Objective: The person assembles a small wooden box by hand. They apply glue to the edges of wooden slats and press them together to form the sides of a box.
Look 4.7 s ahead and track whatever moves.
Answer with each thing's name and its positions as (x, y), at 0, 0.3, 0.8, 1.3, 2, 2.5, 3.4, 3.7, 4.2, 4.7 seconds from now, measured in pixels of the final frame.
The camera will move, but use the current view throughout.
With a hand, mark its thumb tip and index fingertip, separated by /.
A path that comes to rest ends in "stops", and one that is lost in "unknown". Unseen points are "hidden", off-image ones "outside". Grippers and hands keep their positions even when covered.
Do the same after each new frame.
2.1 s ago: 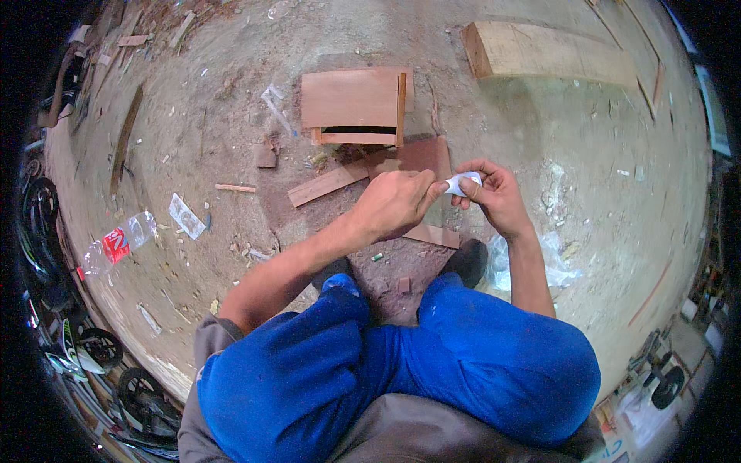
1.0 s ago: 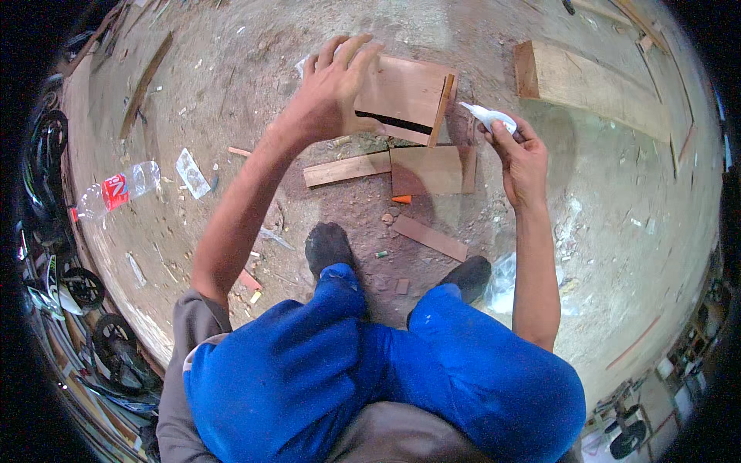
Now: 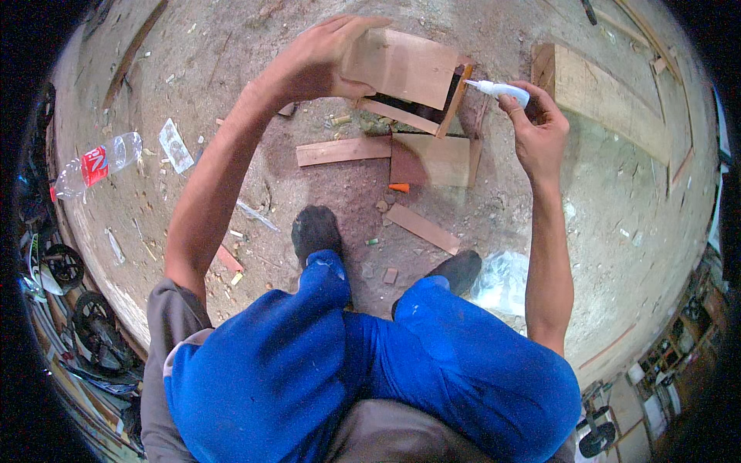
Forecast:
white glue bottle: (505, 93) (491, 119) (498, 104) (485, 130) (499, 86) (406, 62) (414, 35) (418, 39) (416, 30) (409, 58)
wide thin wooden panel: (401, 67) (393, 67) (388, 63) (345, 48) (293, 50) (269, 70) (273, 79) stops
left hand: (368, 85)/(392, 21) (359, 89)/(381, 23) (352, 86)/(362, 19) (323, 74)/(310, 18) (277, 86)/(253, 38) (259, 111)/(229, 69) (265, 120)/(233, 75) stops
right hand: (506, 99)/(512, 86) (494, 124)/(499, 109) (501, 110)/(506, 97) (491, 134)/(494, 117) (500, 92)/(507, 80) (406, 67)/(411, 51) (419, 39)/(423, 21) (421, 44)/(425, 26) (420, 32)/(426, 13) (414, 58)/(415, 39)

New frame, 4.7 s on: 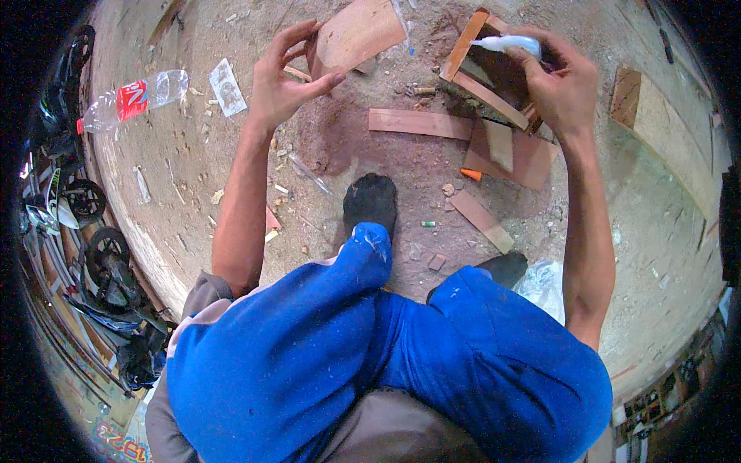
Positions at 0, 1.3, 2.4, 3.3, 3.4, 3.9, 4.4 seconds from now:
white glue bottle: (513, 45) (499, 69) (514, 61) (605, 164) (606, 165) (612, 167) (610, 170)
wide thin wooden panel: (359, 36) (363, 40) (383, 39) (512, 57) (512, 58) (507, 56) (505, 58)
left hand: (343, 77)/(315, 22) (343, 80)/(320, 26) (361, 80)/(341, 17) (476, 64)/(518, 18) (476, 65)/(517, 18) (470, 65)/(512, 20) (470, 65)/(508, 26)
right hand: (520, 47)/(522, 28) (507, 73)/(503, 51) (519, 70)/(522, 55) (613, 177)/(609, 164) stops

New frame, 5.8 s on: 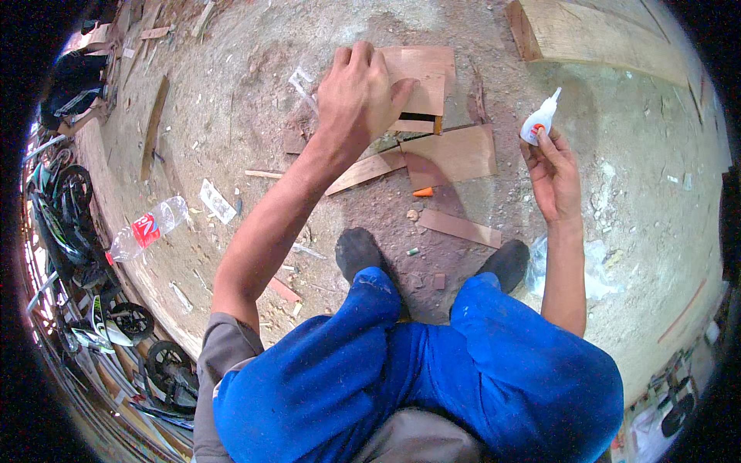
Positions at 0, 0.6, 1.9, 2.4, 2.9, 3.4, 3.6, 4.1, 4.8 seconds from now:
white glue bottle: (540, 122) (514, 127) (506, 123) (521, 131) (516, 132) (515, 135) (517, 136) (500, 136) (538, 148)
left hand: (412, 85)/(382, 63) (408, 101)/(437, 69) (432, 113)/(438, 71) (425, 92)/(439, 71) (421, 93)/(435, 64) (420, 96)/(428, 80) (427, 101)/(433, 83) (427, 100)/(430, 77) (413, 172)/(418, 155)
right hand: (545, 135)/(541, 121) (520, 143)/(518, 127) (511, 137)/(505, 120) (526, 143)/(519, 127) (523, 149)/(518, 131) (522, 150)/(515, 133) (523, 154)/(516, 135) (507, 152)/(501, 135) (537, 161)/(536, 145)

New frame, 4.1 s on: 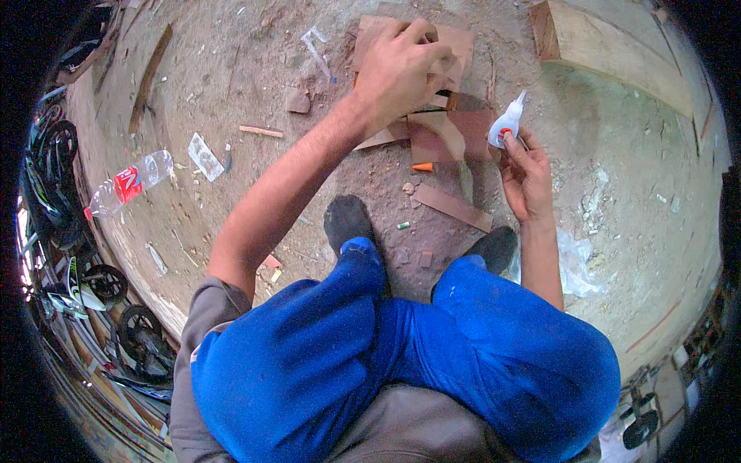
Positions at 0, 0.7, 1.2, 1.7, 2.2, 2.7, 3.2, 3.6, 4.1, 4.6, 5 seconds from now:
white glue bottle: (507, 123) (540, 142) (542, 147) (542, 146) (541, 145) (540, 145) (537, 145) (534, 146) (533, 142) (512, 130) (497, 117)
narrow wooden slat: (453, 207) (453, 207) (459, 210) (445, 191) (408, 95) (405, 95) (408, 94) (397, 92) stops
left hand: (442, 76)/(450, 55) (418, 144)/(426, 128) (431, 209)/(442, 195) (406, 190)/(423, 166) (359, 104)/(376, 76) (359, 98)/(375, 72) (366, 101)/(378, 78) (401, 142)/(404, 88) (411, 143)/(411, 93) (418, 148)/(421, 93) (415, 150)/(419, 94)
right hand: (512, 139)/(507, 122) (537, 153)/(538, 139) (535, 153)/(543, 149) (535, 152)/(544, 147) (534, 152)/(542, 147) (533, 151)/(541, 146) (531, 152)/(539, 146) (527, 152)/(535, 147) (525, 151)/(532, 143) (502, 140)/(511, 128) (489, 126)/(499, 114)

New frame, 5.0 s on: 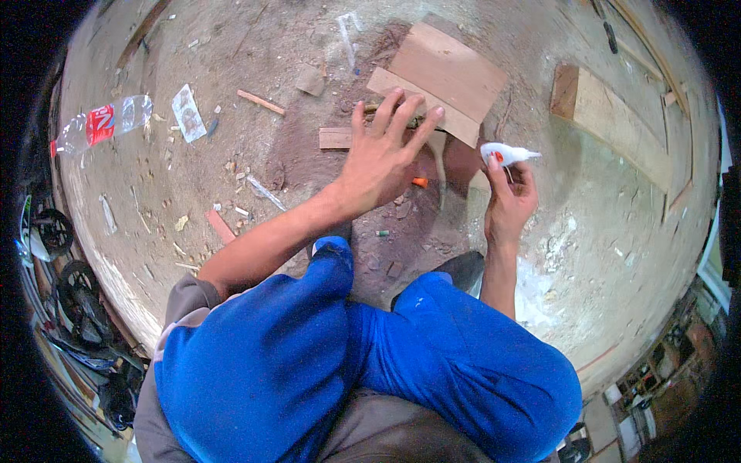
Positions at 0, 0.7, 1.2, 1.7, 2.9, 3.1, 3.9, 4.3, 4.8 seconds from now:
white glue bottle: (505, 154) (486, 150) (492, 156) (487, 158) (495, 159) (503, 158) (501, 152) (508, 162) (505, 164)
left hand: (419, 163)/(446, 113) (406, 163)/(434, 107) (413, 139)/(440, 113) (418, 127)/(441, 119) (427, 164)/(469, 132) (426, 165)/(466, 137) (425, 151)/(454, 127) (421, 133)/(451, 121) (429, 130)/(443, 116)
right hand: (496, 161)/(507, 152) (478, 156)/(493, 149) (480, 163)/(495, 154) (480, 167)/(493, 157) (493, 175)/(502, 163) (502, 175)/(510, 162) (505, 164)/(511, 155) (512, 176)/(518, 167) (506, 180)/(510, 169)

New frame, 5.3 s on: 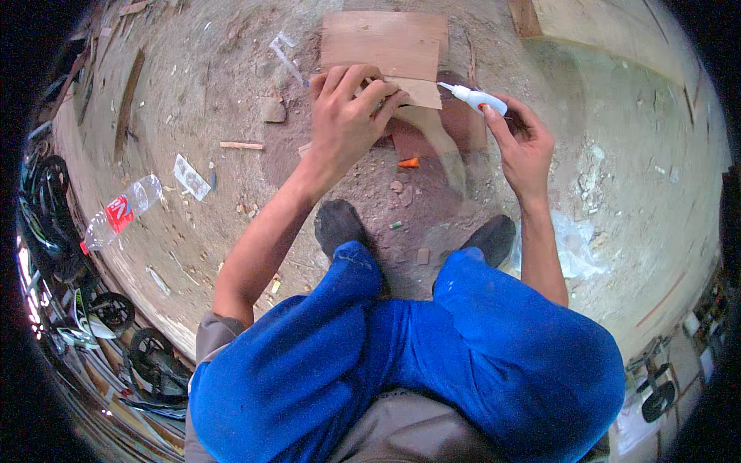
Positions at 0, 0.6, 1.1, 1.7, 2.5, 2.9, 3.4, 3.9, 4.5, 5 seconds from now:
white glue bottle: (480, 101) (478, 95) (472, 92) (425, 79) (367, 71) (353, 71) (397, 78) (442, 86) (526, 109) (528, 110)
left hand: (400, 99)/(393, 91) (394, 105)/(393, 91) (393, 123)/(394, 93) (391, 134)/(400, 96) (391, 136)/(394, 110) (391, 139)/(393, 112) (393, 136)/(400, 100) (391, 140)/(404, 93) (377, 119)/(385, 100) (366, 121)/(379, 103)
right hand: (490, 111)/(493, 96) (487, 104)/(491, 91) (484, 104)/(487, 84) (442, 89)/(441, 70) (381, 79)/(376, 57) (367, 77)/(360, 56) (413, 85)/(406, 61) (459, 91)/(457, 71) (527, 118)/(532, 114) (527, 119)/(536, 112)

